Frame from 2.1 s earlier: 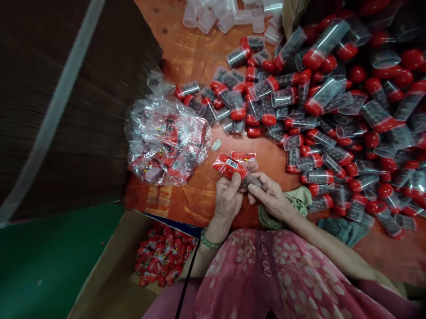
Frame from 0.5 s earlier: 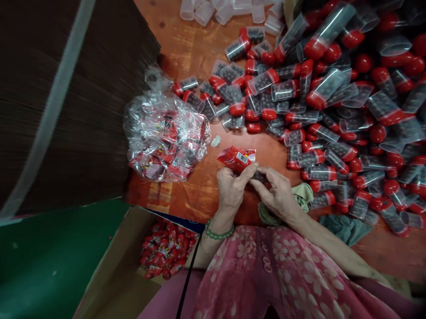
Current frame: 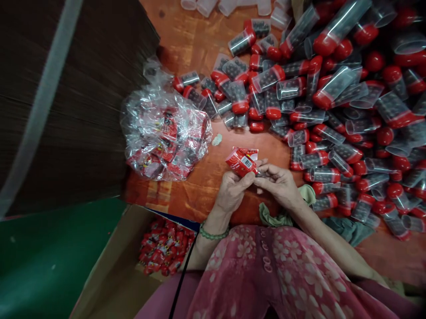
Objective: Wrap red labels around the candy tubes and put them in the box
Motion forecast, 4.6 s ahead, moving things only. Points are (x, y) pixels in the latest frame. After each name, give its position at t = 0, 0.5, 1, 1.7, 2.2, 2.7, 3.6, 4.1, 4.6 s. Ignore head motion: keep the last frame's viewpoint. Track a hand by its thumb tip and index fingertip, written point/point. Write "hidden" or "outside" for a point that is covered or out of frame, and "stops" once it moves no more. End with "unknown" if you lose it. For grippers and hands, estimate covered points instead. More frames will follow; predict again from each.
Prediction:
red-capped candy tube: (258, 173) (256, 174) (249, 186) hidden hidden hidden hidden hidden hidden
red label sleeve: (242, 163) (247, 167) (245, 182) hidden hidden hidden hidden hidden hidden
red-capped candy tube: (298, 137) (298, 137) (298, 137) (298, 137) (298, 137) (293, 148) (280, 175) (287, 172) (272, 187)
red label sleeve: (250, 153) (250, 153) (250, 153) (250, 153) (250, 153) (246, 153) (251, 184) (254, 184) (246, 192)
left hand: (256, 174)/(264, 166) (254, 174)/(263, 166) (250, 193)/(259, 190) (162, 223)/(129, 225) (241, 168)/(252, 157) (254, 163)/(255, 161) (257, 183)/(252, 185) (258, 189)/(253, 189) (258, 195)/(252, 193)
right hand: (253, 181)/(253, 175) (253, 184)/(256, 174) (247, 203)/(251, 185) (254, 169)/(247, 162) (256, 170)/(250, 165) (291, 143)/(292, 135) (288, 179)/(284, 170) (295, 180)/(287, 169) (284, 191)/(273, 187)

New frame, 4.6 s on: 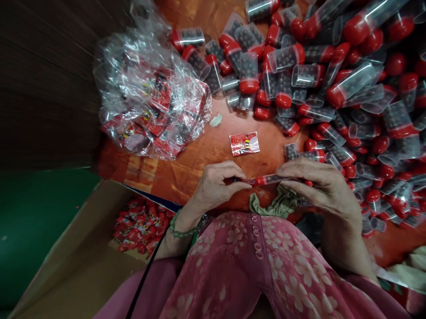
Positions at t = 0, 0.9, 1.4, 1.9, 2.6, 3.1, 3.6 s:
red-capped candy tube: (272, 179) (262, 180) (266, 180) (262, 183) (275, 163) (257, 161) (255, 161)
red label sleeve: (242, 181) (246, 186) (253, 194) (248, 190) (254, 159) (235, 146) (230, 147)
left hand: (254, 186)/(248, 183) (255, 192)/(251, 194) (265, 191)/(259, 197) (262, 193)/(261, 193) (245, 180)/(244, 146) (251, 157)/(248, 157) (254, 153)/(254, 155)
right hand: (283, 184)/(273, 180) (267, 182)/(258, 176) (266, 182)/(259, 177) (263, 184)/(258, 180) (282, 165)/(277, 156) (261, 169)/(260, 157) (253, 169)/(254, 157)

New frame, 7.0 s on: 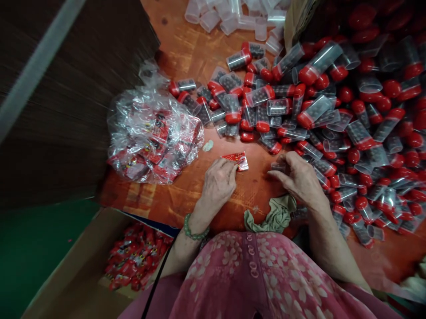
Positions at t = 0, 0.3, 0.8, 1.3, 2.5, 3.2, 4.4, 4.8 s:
red-capped candy tube: (280, 167) (283, 166) (271, 166) (264, 177) (249, 189) (237, 176) stops
red label sleeve: (234, 160) (233, 162) (236, 169) (238, 178) (235, 194) (216, 173) (220, 167) (230, 174)
left hand: (236, 166)/(239, 168) (239, 167)/(235, 172) (238, 176)/(242, 171) (240, 183)/(238, 182) (244, 197)/(244, 194) (227, 176)/(229, 172) (231, 172)/(243, 171) (238, 181)/(249, 178)
right hand: (271, 170)/(274, 164) (284, 166)/(286, 158) (272, 170)/(275, 162) (268, 180)/(267, 173) (250, 191)/(247, 189) (243, 177)/(240, 172) (231, 190)/(233, 185) (233, 193)/(241, 189)

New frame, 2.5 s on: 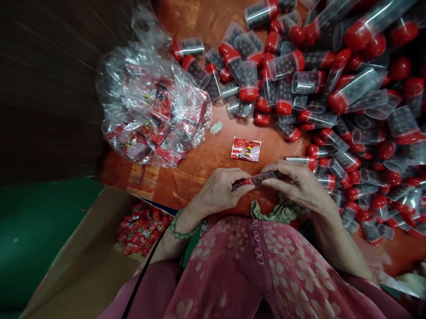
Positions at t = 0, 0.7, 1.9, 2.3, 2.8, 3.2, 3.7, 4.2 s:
red-capped candy tube: (260, 179) (249, 164) (246, 168) (246, 165) (168, 197) hidden hidden hidden
red label sleeve: (242, 183) (225, 158) (229, 152) (239, 160) (179, 191) hidden hidden hidden
left hand: (255, 187)/(253, 184) (239, 164)/(240, 159) (244, 159)/(256, 159) (251, 171)/(262, 168) (190, 197)/(199, 189) (117, 235)/(93, 230) (247, 162)/(257, 151) (253, 159)/(250, 158)
right hand: (262, 182)/(259, 179) (257, 167)/(252, 160) (242, 180)/(243, 174) (245, 183)/(251, 179) (234, 196)/(235, 188) (257, 165)/(252, 155) (257, 162)/(252, 158) (299, 168)/(290, 157)

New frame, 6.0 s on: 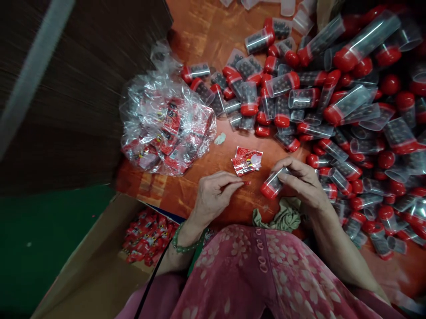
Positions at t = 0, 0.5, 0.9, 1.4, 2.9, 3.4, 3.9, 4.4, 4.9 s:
red-capped candy tube: (275, 182) (269, 182) (266, 193) (261, 187) (258, 198) (260, 193) (262, 189) (258, 186) (260, 182)
red label sleeve: (242, 183) (238, 188) (242, 195) (243, 193) (248, 200) (245, 190) (243, 180) (243, 171) (243, 167)
left hand: (242, 183)/(244, 184) (251, 195)/(245, 191) (252, 199)/(251, 196) (254, 201)/(255, 198) (259, 216)/(254, 211) (263, 209)/(255, 199) (248, 197)/(259, 196) (255, 182)/(256, 178) (255, 178)/(252, 171)
right hand: (276, 174)/(271, 173) (276, 183)/(272, 175) (268, 196)/(260, 195) (260, 190)/(254, 188) unknown

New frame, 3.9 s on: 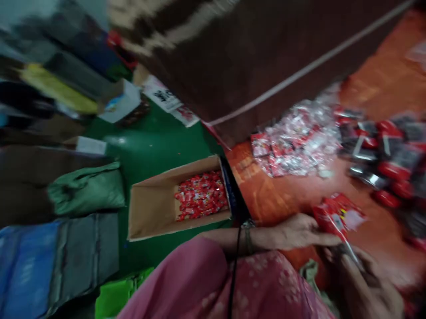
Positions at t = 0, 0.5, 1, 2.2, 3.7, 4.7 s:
red-capped candy tube: (346, 248) (351, 243) (360, 243) (364, 275) (356, 259) (357, 255)
red label sleeve: (329, 222) (343, 216) (352, 215) (364, 258) (358, 253) (359, 249)
left hand: (343, 245)/(340, 252) (359, 238)/(350, 233) (368, 235)/(354, 224) (388, 297)/(393, 295) (376, 276)/(385, 272) (382, 268)/(385, 276)
right hand: (342, 266)/(342, 247) (346, 249)/(342, 245) (351, 246)/(350, 240) (337, 276)/(341, 273) (342, 267)/(335, 266) (337, 262)/(327, 257)

